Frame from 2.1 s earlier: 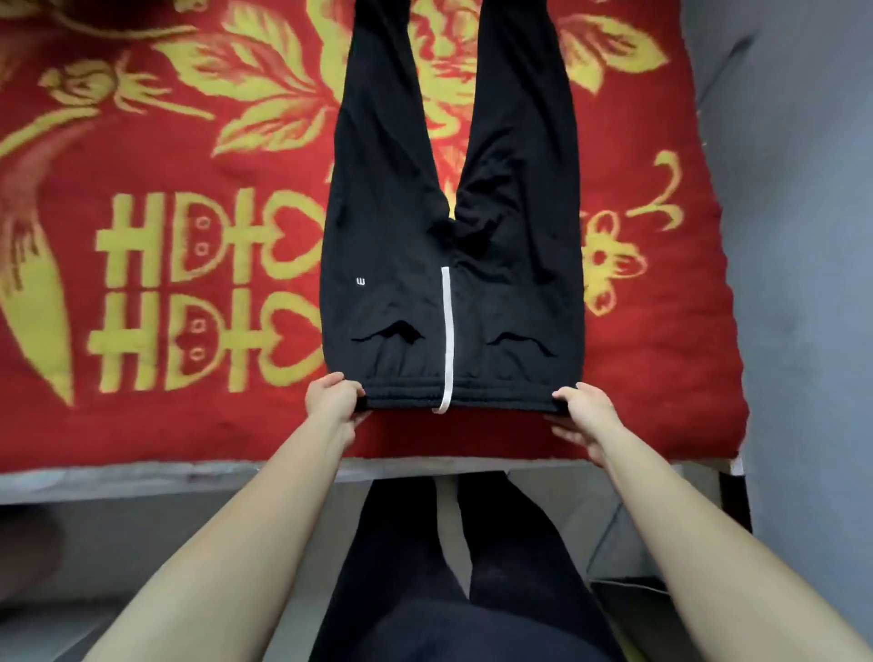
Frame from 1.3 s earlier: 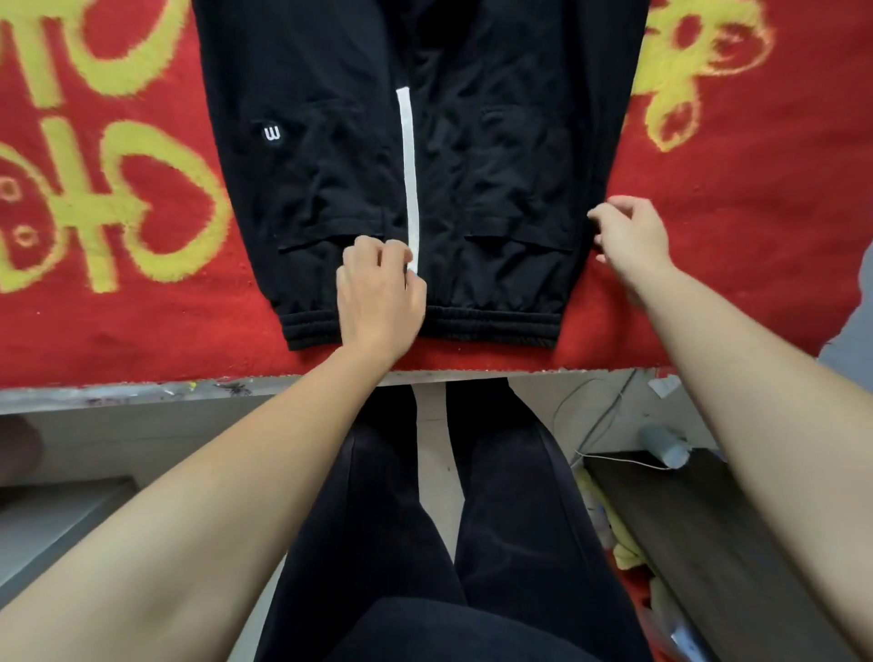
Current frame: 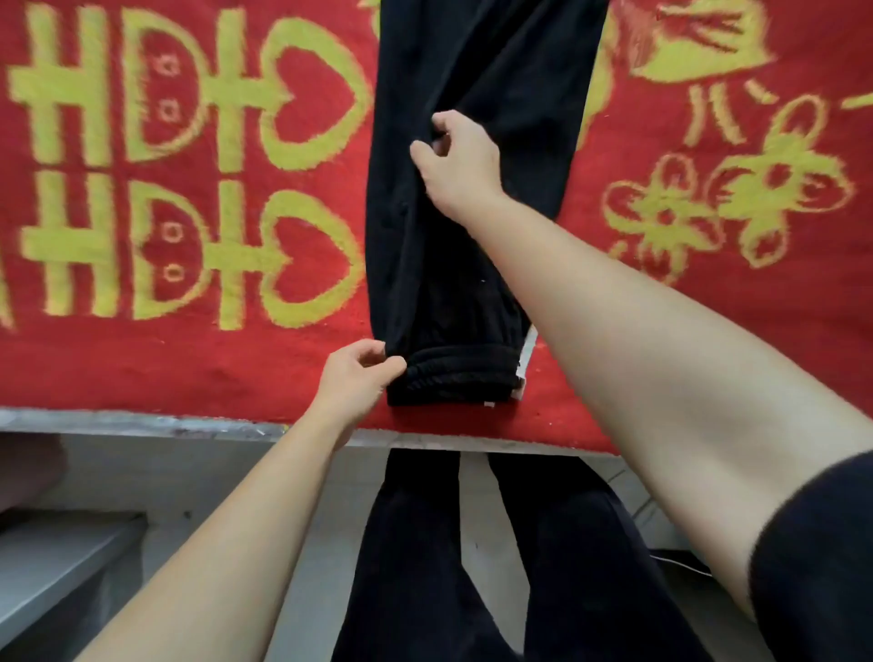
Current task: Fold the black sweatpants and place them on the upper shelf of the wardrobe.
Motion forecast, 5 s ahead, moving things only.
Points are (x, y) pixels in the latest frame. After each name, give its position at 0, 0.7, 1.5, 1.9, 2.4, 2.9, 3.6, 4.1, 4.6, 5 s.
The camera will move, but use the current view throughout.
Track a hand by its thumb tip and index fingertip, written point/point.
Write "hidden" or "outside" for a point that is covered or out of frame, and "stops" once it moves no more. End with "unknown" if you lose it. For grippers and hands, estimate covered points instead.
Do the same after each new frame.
black sweatpants: (471, 177) (445, 182) (470, 213) (476, 160) (482, 131) (473, 123) (475, 118) (470, 134) (466, 229) (477, 121)
left hand: (399, 363)/(399, 360) (393, 378)/(380, 365) (399, 439)/(401, 432) (384, 227)/(376, 215) (436, 88)/(436, 86) (388, 79)/(392, 83) (440, 34)/outside (401, 92)/(355, 69) (410, 376)/(402, 391) (406, 321)/(407, 325)
right hand: (419, 141)/(420, 125) (382, 184)/(381, 184) (500, 384)/(517, 408) (555, 191)/(578, 190) outside outside (520, 40)/outside (528, 108)/(582, 70) (487, 384)/(501, 406) (526, 311)/(535, 312)

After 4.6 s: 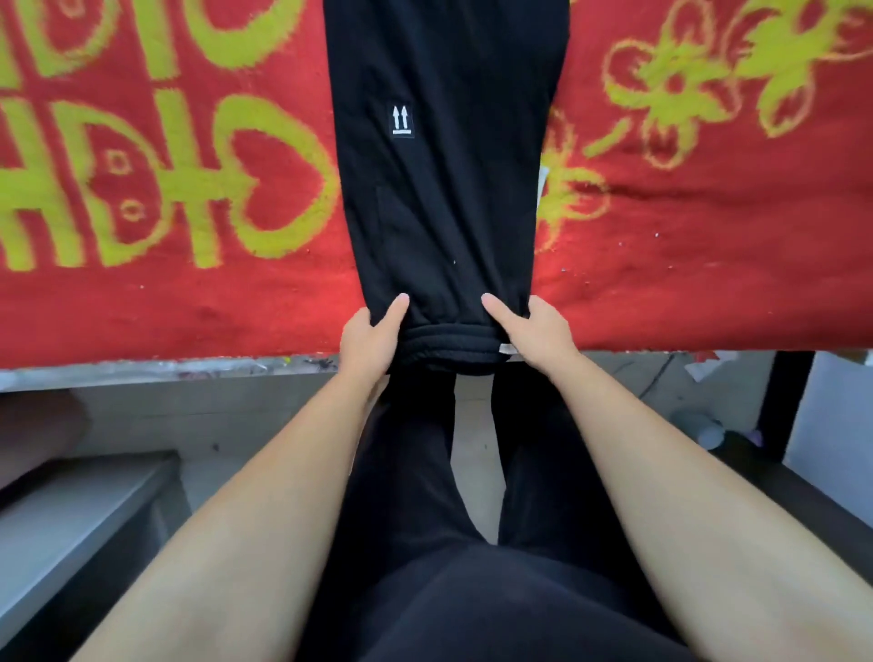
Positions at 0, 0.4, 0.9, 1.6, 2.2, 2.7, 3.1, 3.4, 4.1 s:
black sweatpants: (447, 123) outside outside (467, 143) (469, 169) (463, 103) (462, 112) stops
left hand: (404, 296)/(399, 313) (391, 236)/(393, 241) (365, 87)/(308, 104) (407, 267)/(387, 280) (450, 278)/(430, 241) (438, 144)/(407, 73) (416, 172)/(383, 200) (403, 225)/(388, 271) (408, 194)/(378, 187)
right hand: (484, 296)/(500, 317) (521, 212)/(531, 213) (543, 64)/(566, 86) (526, 264)/(531, 268) (508, 279)/(530, 230) (511, 167)/(543, 121) (506, 170)/(528, 198) (513, 208)/(532, 244) (516, 202)/(547, 207)

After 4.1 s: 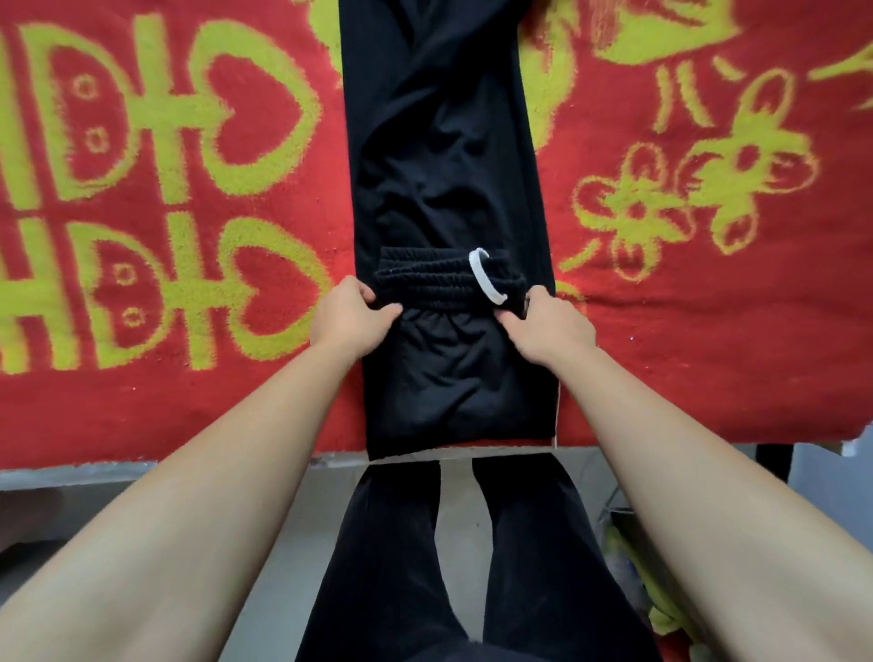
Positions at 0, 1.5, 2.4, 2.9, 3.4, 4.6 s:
black sweatpants: (450, 239) (437, 158) (441, 164) (437, 179) (428, 170) (436, 156)
left hand: (398, 304)/(370, 298) (343, 26)/outside (332, 20)/outside (360, 19)/(342, 37) outside outside
right hand: (498, 311)/(528, 313) outside outside outside outside outside

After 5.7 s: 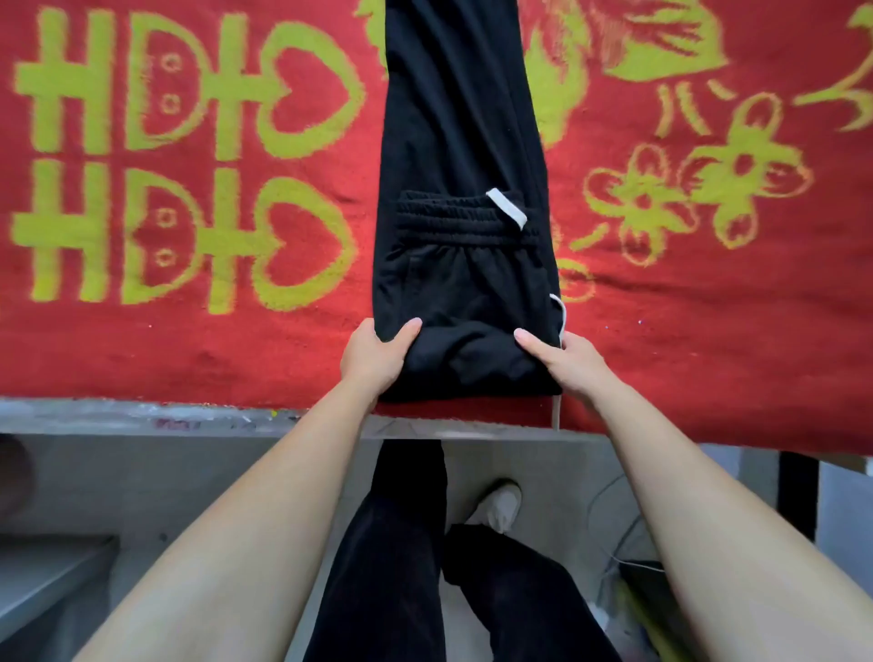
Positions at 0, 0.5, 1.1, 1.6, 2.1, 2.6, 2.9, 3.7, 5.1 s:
black sweatpants: (464, 225) (474, 294) (477, 311) (483, 359) (479, 242) (465, 226) (466, 239) (468, 245) (458, 91)
left hand: (415, 319)/(396, 329) (420, 448)/(387, 402) (430, 433)/(414, 455) (429, 519)/(424, 510) (352, 213)/(354, 228) (438, 344)/(440, 243) (424, 326)/(444, 267) (427, 367)/(444, 255) (439, 86)/(429, 33)
right hand: (515, 331)/(526, 347) (550, 442)/(565, 400) (541, 437)/(557, 433) (572, 540)/(595, 533) (583, 198)/(570, 218) (534, 344)/(546, 242) (519, 350)/(497, 272) (503, 371)/(495, 270) (482, 96)/(491, 46)

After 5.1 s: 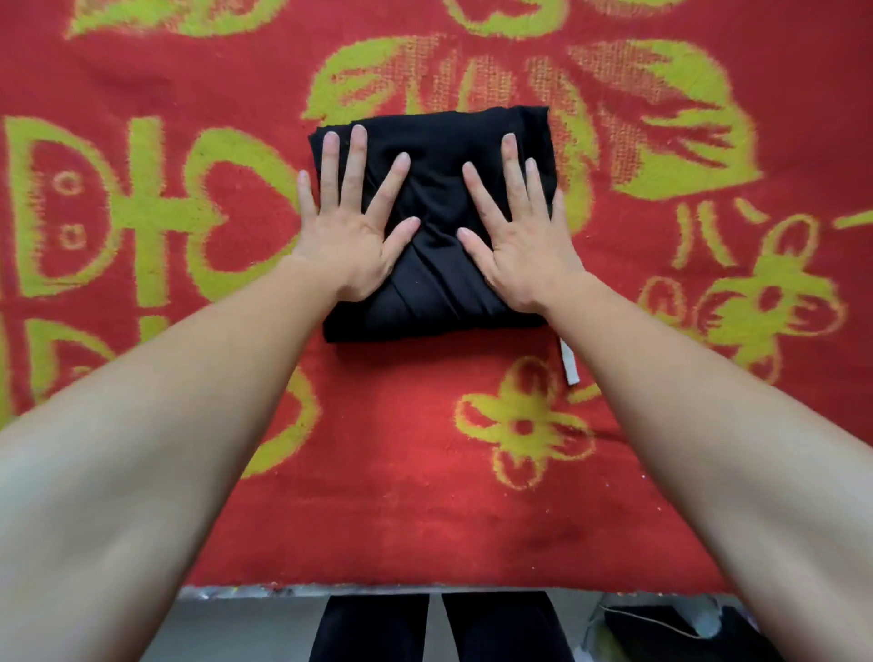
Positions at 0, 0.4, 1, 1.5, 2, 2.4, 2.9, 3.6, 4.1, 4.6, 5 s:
black sweatpants: (436, 225) (437, 226) (437, 223) (436, 222) (423, 258) (55, 411) hidden hidden hidden hidden hidden
left hand: (412, 222)/(398, 156) (367, 170)/(308, 135) (276, 142)/(299, 162) (403, 211)/(379, 219) (359, 246)/(389, 257) outside unknown
right hand: (466, 233)/(477, 169) (500, 146)/(515, 126) (549, 127)/(548, 134) (475, 215)/(496, 232) (457, 288)/(459, 262) (204, 483)/(233, 278) unknown

